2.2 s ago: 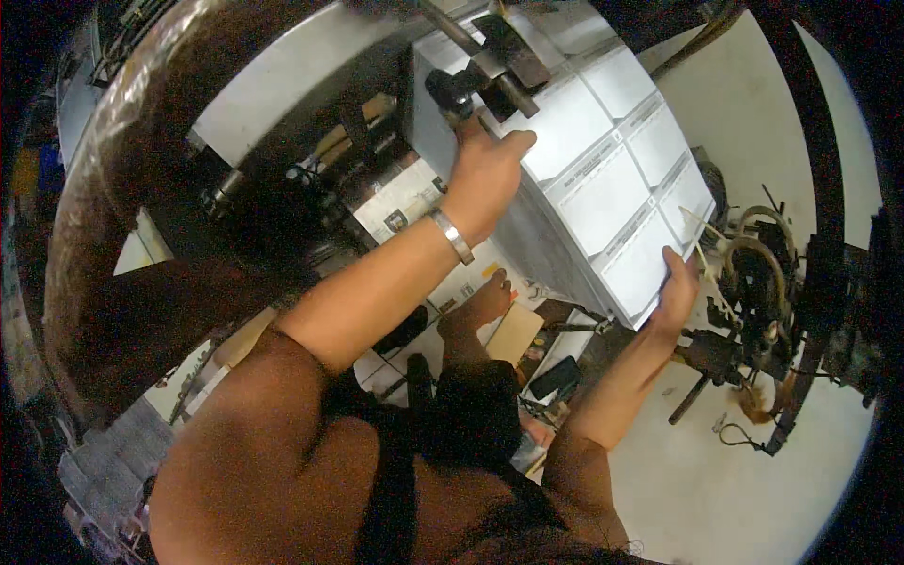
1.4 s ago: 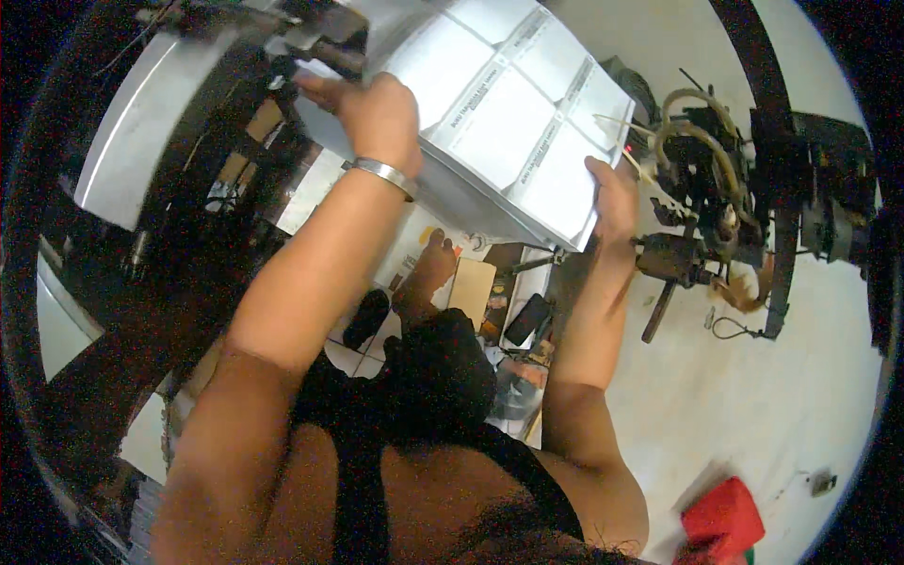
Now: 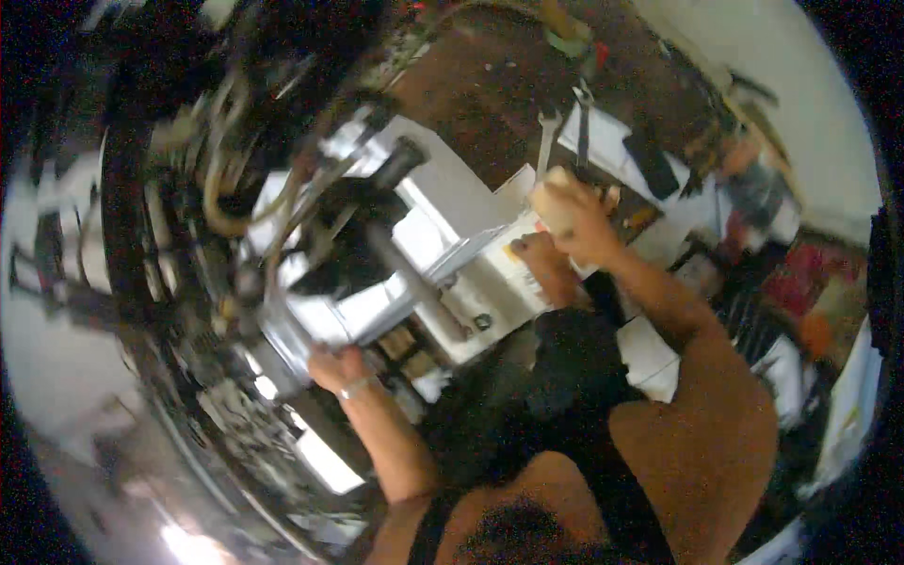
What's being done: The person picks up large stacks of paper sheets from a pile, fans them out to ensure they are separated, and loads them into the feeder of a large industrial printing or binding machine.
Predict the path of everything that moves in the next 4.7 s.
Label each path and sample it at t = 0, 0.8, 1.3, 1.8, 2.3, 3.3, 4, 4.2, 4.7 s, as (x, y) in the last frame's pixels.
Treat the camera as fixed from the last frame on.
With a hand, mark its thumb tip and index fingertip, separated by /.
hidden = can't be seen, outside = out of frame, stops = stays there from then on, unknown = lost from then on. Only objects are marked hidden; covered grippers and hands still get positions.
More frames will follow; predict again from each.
tan wooden block: (557, 198) (352, 67) (389, 92) (419, 376) (415, 349) (465, 326) (465, 134) (455, 126) (613, 216)
left hand: (325, 340)/(327, 329) (319, 346)/(317, 338) (312, 319)/(315, 307) (331, 313)/(332, 305) (306, 363)/(303, 339) (302, 378)/(300, 346) (294, 374)/(294, 327) (299, 369)/(297, 325) (317, 362)/(325, 327)
right hand: (567, 234)/(558, 184) (348, 86)/(352, 56) (395, 85)/(395, 74) (512, 361)/(461, 358) (470, 359)/(462, 352) (499, 348)/(480, 331) (443, 85)/(442, 96) (431, 93)/(424, 109) (586, 180)/(584, 169)

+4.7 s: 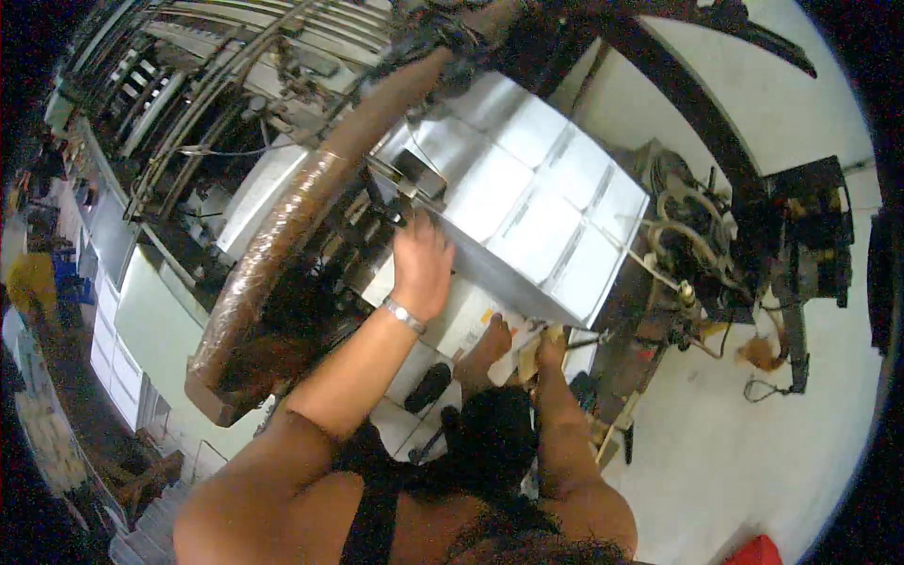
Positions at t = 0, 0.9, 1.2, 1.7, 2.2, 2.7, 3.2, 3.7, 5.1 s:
tan wooden block: (535, 356) (523, 344) stops
metal paper guide with black knob: (414, 181) (414, 181) (414, 181) (414, 181) (414, 181) (440, 180) (437, 176) (444, 180) (457, 157)
left hand: (408, 211)/(435, 198) (420, 452)/(441, 436) (315, 476)/(327, 453) (257, 479)/(261, 453) (333, 469)/(360, 445) (420, 229)/(394, 214) (444, 197)/(420, 190) (456, 191)/(431, 185) (449, 191)/(438, 191)
right hand: (549, 331)/(553, 324) (498, 379)/(511, 353) (430, 406)/(446, 367) (300, 411)/(307, 372) (409, 305)/(435, 259) (440, 189)/(454, 149) (438, 186)/(441, 160) (448, 179)/(449, 160) (457, 141)/(469, 115)

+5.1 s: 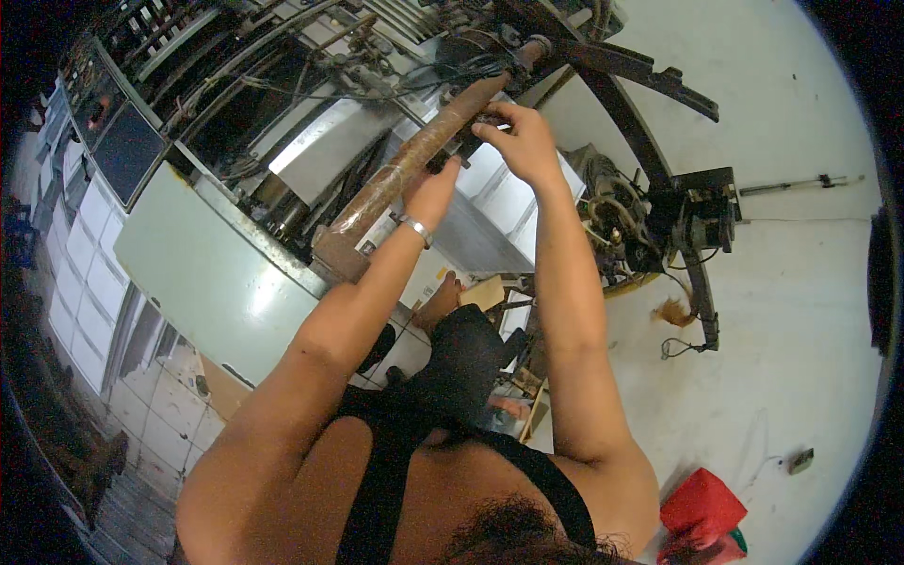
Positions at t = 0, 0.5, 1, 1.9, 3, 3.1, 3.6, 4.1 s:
bundle of printed white sheets: (88, 282) (88, 282) (88, 282) (88, 282) (88, 282) (88, 282) (88, 286) (102, 267)
left hand: (457, 161)/(443, 160) (451, 185)/(428, 176) (371, 417)/(376, 394) (237, 407)/(235, 402) (100, 375)/(102, 376) (93, 374)/(101, 379) (55, 356)/(80, 352) (60, 337)/(76, 358)
right hand: (481, 128)/(488, 112) (504, 124)/(502, 117) (456, 346)/(463, 331) (302, 456)/(294, 434) (161, 329)/(136, 285) (161, 329)/(137, 285) (157, 339)/(139, 290) (153, 338)/(151, 290)

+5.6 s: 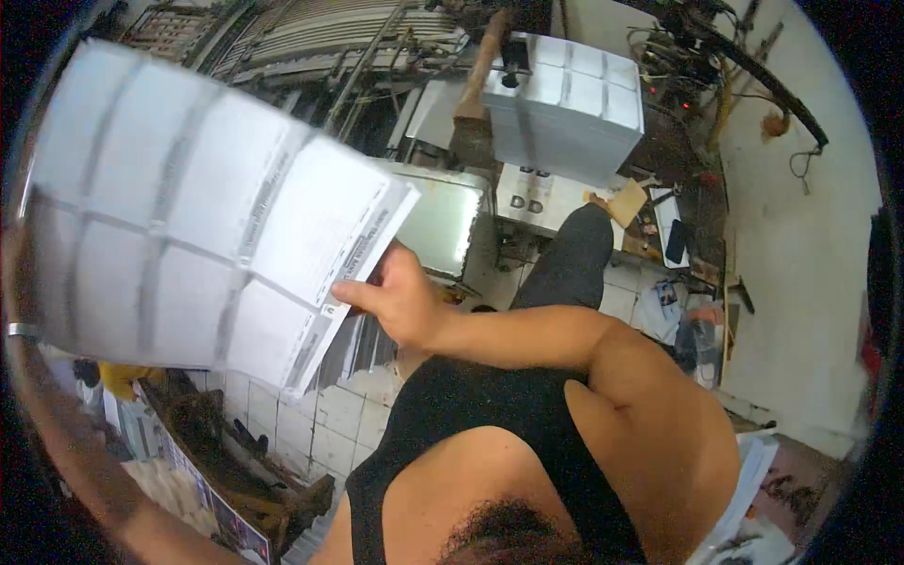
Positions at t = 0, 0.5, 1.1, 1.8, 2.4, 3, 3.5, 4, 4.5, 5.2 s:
bundle of printed white sheets: (212, 233) (365, 257) (351, 270) (357, 240) (379, 188) (353, 172) (368, 170) (372, 177) (390, 179) (381, 170)
left hand: (37, 206)/(32, 227) (272, 307)/(286, 309) (294, 299)/(285, 320) (265, 312)/(279, 319) (270, 270)/(265, 257) (239, 276)/(247, 259) (258, 248)/(254, 236) (270, 250)/(264, 242) (279, 252)/(272, 234) (229, 239)/(173, 238)
right hand: (339, 284)/(341, 236) (414, 174)/(415, 149) (386, 198)/(385, 173) (470, 132)/(463, 128) (516, 162)/(518, 128) (523, 131)/(516, 126) (483, 150)/(483, 124) (487, 160)/(494, 128) (518, 175)/(526, 133) (508, 157)/(523, 123)

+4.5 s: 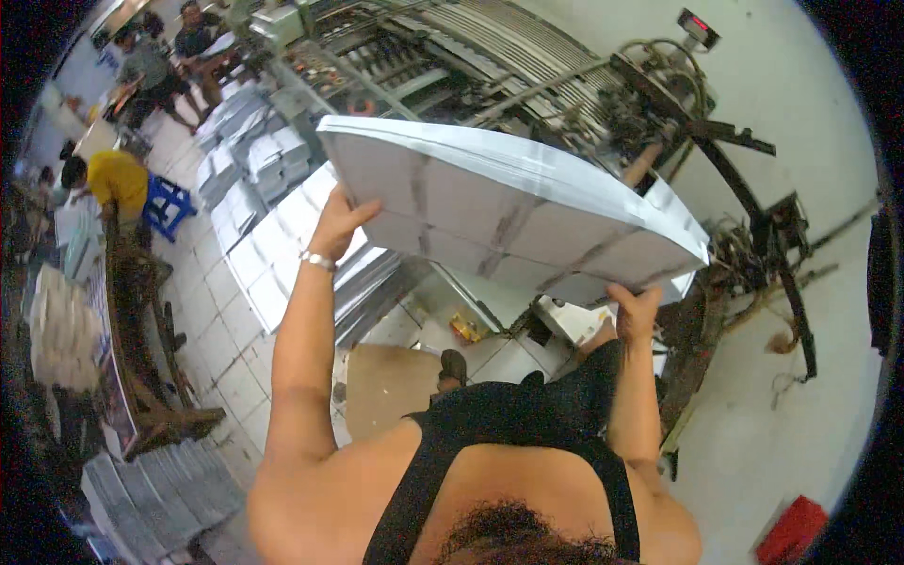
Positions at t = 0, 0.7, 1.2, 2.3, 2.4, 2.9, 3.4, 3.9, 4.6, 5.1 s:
bundle of printed white sheets: (506, 215) (511, 206) (510, 206) (514, 215) (506, 203) (505, 211) (503, 206) (497, 211) (506, 212) (506, 193)
left hand: (379, 203)/(375, 181) (372, 159)/(321, 107) (386, 155)/(383, 144) (363, 183)/(360, 167) (365, 180)/(361, 166) (375, 192)/(372, 172) (358, 180)/(357, 168) (348, 189)/(351, 186) (367, 188)/(372, 173) (364, 154)/(369, 147)
right hand: (611, 285)/(634, 258) (610, 266)/(632, 248) (612, 264)/(627, 248) (607, 263)/(613, 253) (614, 259)/(619, 253) (615, 281)/(630, 261) (600, 259)/(615, 244) (593, 261)/(608, 247) (620, 276)/(629, 266) (618, 274)/(627, 260)

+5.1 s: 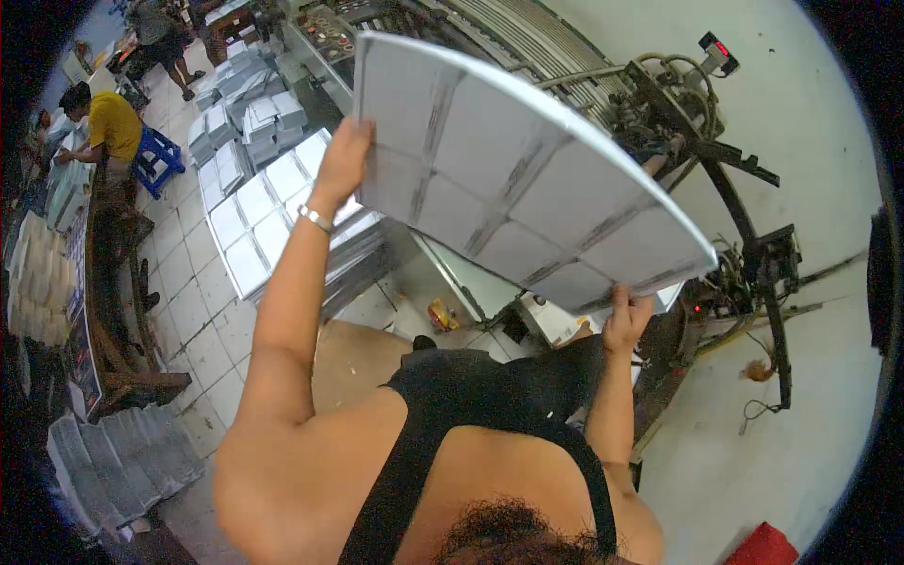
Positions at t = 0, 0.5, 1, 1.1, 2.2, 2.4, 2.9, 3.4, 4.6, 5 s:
bundle of printed white sheets: (516, 184) (498, 258) (483, 270) (481, 267) (479, 272) (481, 272) (481, 272) (495, 274) (662, 425) (638, 421)
left hand: (367, 120)/(373, 114) (420, 153)/(400, 164) (430, 175)/(404, 180) (428, 179)/(400, 184) (348, 215)/(361, 223) (349, 216)/(361, 224) (341, 208)/(355, 218) (260, 192)/(302, 173) (654, 300)/(653, 315) (623, 303)/(617, 316)
right hand: (621, 286)/(631, 273) (575, 326)/(581, 312) (567, 339)/(553, 327) (558, 336)/(554, 324) (556, 336)/(557, 326) (556, 336)/(558, 326) (571, 330)/(561, 321) (624, 343)/(613, 324) (654, 509)/(657, 495) (640, 498)/(645, 484)

